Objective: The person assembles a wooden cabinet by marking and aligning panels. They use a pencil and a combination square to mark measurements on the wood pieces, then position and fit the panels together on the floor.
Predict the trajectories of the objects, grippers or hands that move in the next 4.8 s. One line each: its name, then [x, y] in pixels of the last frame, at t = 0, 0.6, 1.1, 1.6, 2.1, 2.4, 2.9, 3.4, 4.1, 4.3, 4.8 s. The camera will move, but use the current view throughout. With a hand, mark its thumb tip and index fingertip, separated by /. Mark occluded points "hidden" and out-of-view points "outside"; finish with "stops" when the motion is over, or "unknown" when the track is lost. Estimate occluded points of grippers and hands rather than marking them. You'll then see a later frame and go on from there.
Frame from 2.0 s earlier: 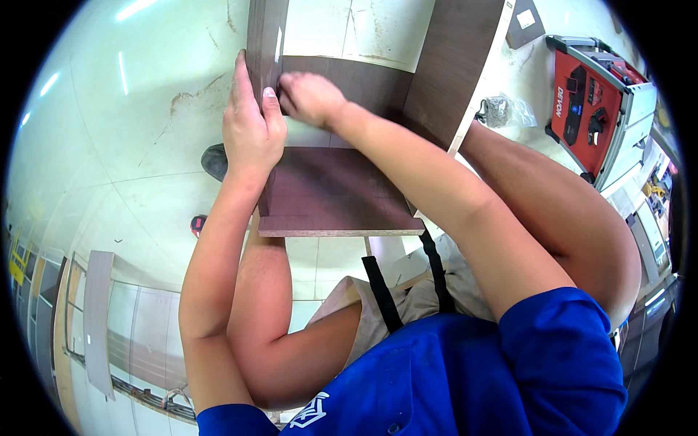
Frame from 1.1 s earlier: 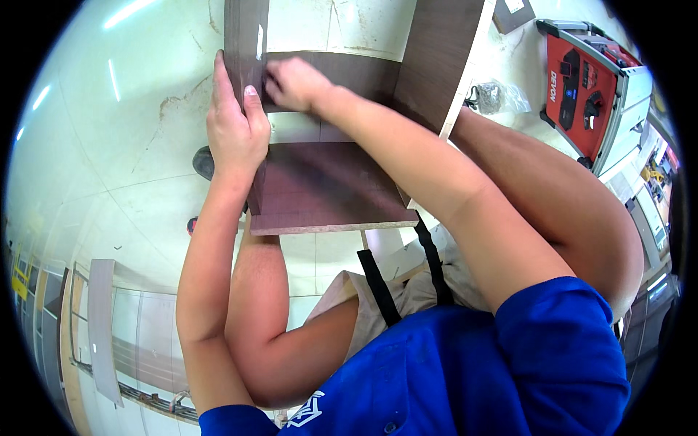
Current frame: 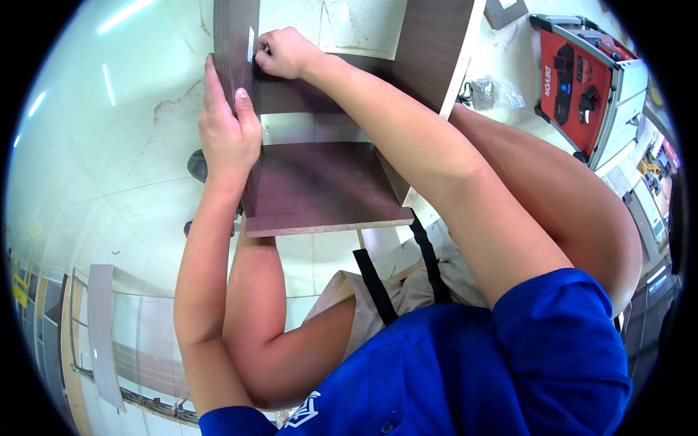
U-shaped brown cabinet frame: [329, 144] [331, 143] [331, 144] [328, 145] [328, 144] [327, 142] [341, 141] [315, 112] [227, 119] [196, 121] [160, 131]
white pencil: [265, 49] [270, 57] [273, 63] [267, 50] hidden hidden hidden [617, 304] [648, 262] [650, 268] [657, 272]
left hand: [243, 90]/[213, 58] [242, 90]/[214, 57] [244, 91]/[215, 58] [242, 89]/[213, 56] [243, 90]/[216, 56] [241, 91]/[214, 58] [255, 92]/[224, 60] [215, 119]/[187, 109] [141, 153]/[126, 151] [131, 166]/[120, 166] [124, 195]/[119, 197]
right hand: [260, 57]/[261, 55] [264, 84]/[267, 81] [266, 68]/[268, 65] [260, 59]/[264, 57] [267, 107]/[268, 106] [262, 77]/[267, 77] unknown

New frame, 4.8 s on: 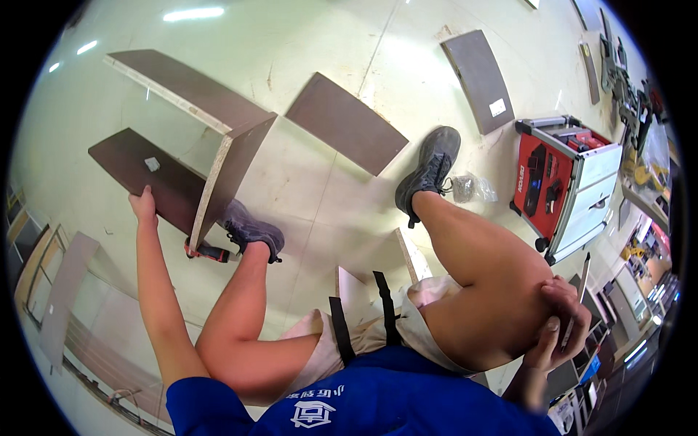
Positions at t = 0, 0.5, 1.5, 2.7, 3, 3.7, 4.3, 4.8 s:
U-shaped brown cabinet frame: [194, 147] [185, 136] stops
plain brown wooden panel: [346, 123] [346, 123] [342, 121] [388, 79] [386, 70] stops
brown wooden panel with white label: [480, 81] [480, 81] [480, 81] [440, 70] stops
white pencil: [578, 296] [454, 121] [397, 128] [480, 83] [473, 69] stops
left hand: [147, 184]/[141, 184] [291, 166]/[293, 153] [326, 151]/[317, 146] [371, 100]/[362, 102] [366, 89]/[356, 88] stops
right hand: [557, 319]/[564, 291] [452, 114]/[446, 99] [409, 153]/[406, 133] [450, 102]/[473, 84] [448, 90]/[469, 72] stops

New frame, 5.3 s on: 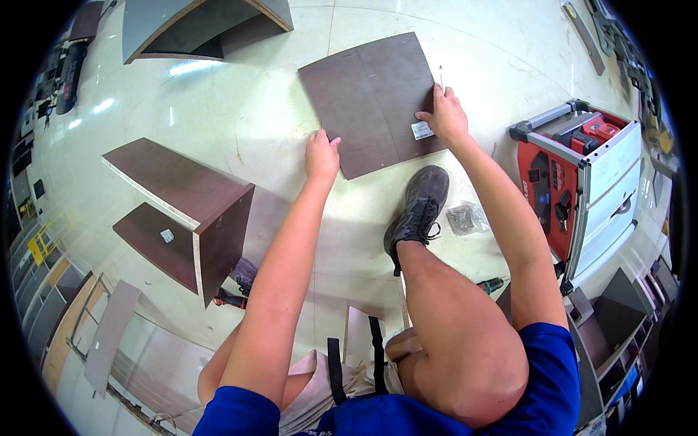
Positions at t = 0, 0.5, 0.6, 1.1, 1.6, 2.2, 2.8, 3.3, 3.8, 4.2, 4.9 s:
white pencil: [442, 80] [442, 78] [443, 78] [441, 75] hidden hidden hidden hidden hidden [477, 358] [502, 333]
left hand: [338, 139]/[327, 138] [340, 140]/[327, 141] [340, 138]/[330, 145] [341, 137]/[330, 143] [339, 140]/[329, 143] [338, 139]/[326, 135] [298, 246]/[296, 227] [276, 375]/[273, 357] [336, 355]/[331, 348] [301, 392]/[276, 387] [277, 358]/[274, 321]
right hand: [422, 115]/[439, 87] [423, 114]/[439, 87] [424, 115]/[440, 87] [423, 113]/[439, 88] [425, 104]/[443, 90] [439, 112]/[444, 101] [449, 201]/[440, 198] [509, 322]/[499, 291] [472, 314]/[483, 262] [465, 371]/[481, 341] [491, 340]/[488, 327]

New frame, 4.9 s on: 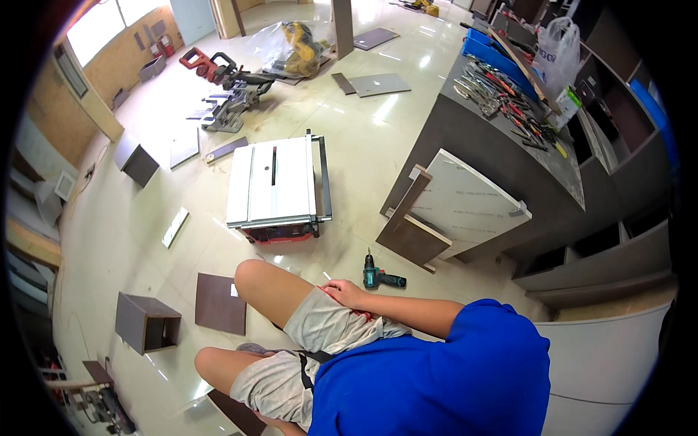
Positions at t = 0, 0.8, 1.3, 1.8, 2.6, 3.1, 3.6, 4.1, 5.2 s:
white pencil: [329, 278] [305, 272] [283, 279] [274, 292] [219, 283] [245, 280] [249, 238] [238, 271] [247, 207]
left hand: [251, 407]/[248, 397] [246, 403]/[235, 399] [284, 420]/[278, 405] [282, 411]/[263, 417] [213, 378]/[200, 376] [235, 397]/[215, 385] [219, 398]/[219, 384] [194, 376]/[201, 386] unknown
right hand: [323, 289]/[321, 289] [306, 304]/[301, 279] [294, 309]/[277, 289] [289, 318]/[267, 302] [225, 304]/[225, 291] [262, 293]/[251, 287] [250, 251]/[251, 254] [230, 284]/[233, 272] [252, 196]/[252, 203]

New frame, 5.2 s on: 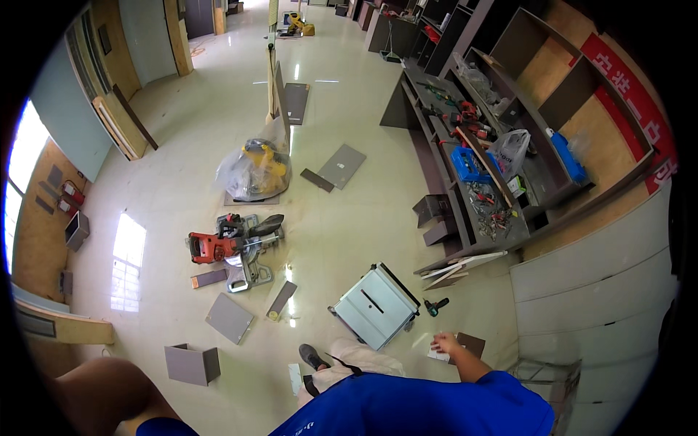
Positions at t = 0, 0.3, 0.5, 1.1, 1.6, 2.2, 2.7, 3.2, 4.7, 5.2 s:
white pencil: [435, 343] [430, 299] [424, 267] [402, 171] [430, 96] [435, 94] hidden hidden outside [404, 426]
green combination square with steel ruler: [429, 88] [429, 88] [429, 88] [429, 88] [429, 88] [426, 93] [385, 84] [300, 156] [507, 403] outside
right hand: [434, 338]/[432, 340] [435, 381]/[436, 377] [416, 350]/[417, 351] [395, 171]/[398, 165] [420, 97]/[428, 94] [428, 99]/[431, 96] [391, 89]/[389, 84] [313, 150]/[295, 150] outside outside/[366, 435]

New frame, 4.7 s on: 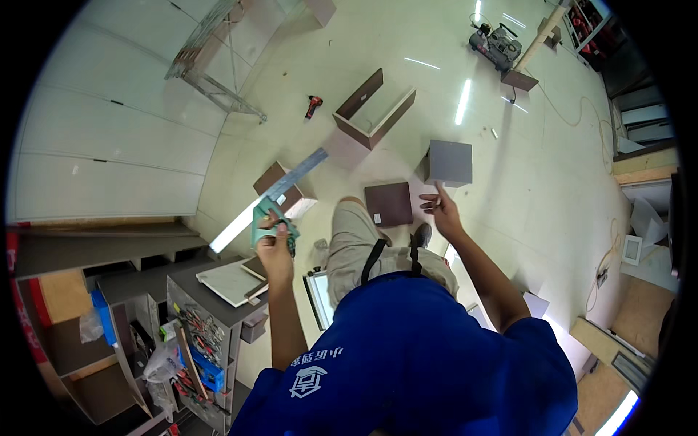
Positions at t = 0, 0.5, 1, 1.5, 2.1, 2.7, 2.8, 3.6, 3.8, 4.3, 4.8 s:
white pencil: [440, 189] [400, 221] [365, 248] [297, 190] [308, 201] [344, 219] [346, 220] [401, 248] [409, 247] [412, 233] [411, 213]
green combination square with steel ruler: [269, 213] [291, 74] [375, 134] [371, 171] [389, 164] [433, 156] [431, 160] [394, 181] [399, 179] [399, 180] [403, 193]
small brown and white wooden box stool: [286, 190] [286, 190] [290, 191] [293, 193] [300, 195] [326, 200] stops
left hand: [283, 225]/[280, 219] [288, 84]/[290, 77] [370, 138]/[373, 137] [365, 173]/[368, 169] [383, 166]/[384, 164] [427, 165]/[428, 162] [426, 165]/[427, 162] [388, 183]/[389, 182] [393, 181]/[394, 180] [394, 183]/[395, 181] [403, 195]/[402, 197]
right hand: [432, 205]/[434, 182] [455, 255]/[443, 246] [381, 257]/[371, 252] [291, 192]/[291, 192] [290, 205]/[304, 202] [386, 209]/[386, 211] [390, 211]/[391, 212] [392, 244]/[396, 242] [400, 241]/[402, 240] [403, 225]/[411, 227] [400, 211]/[401, 213]

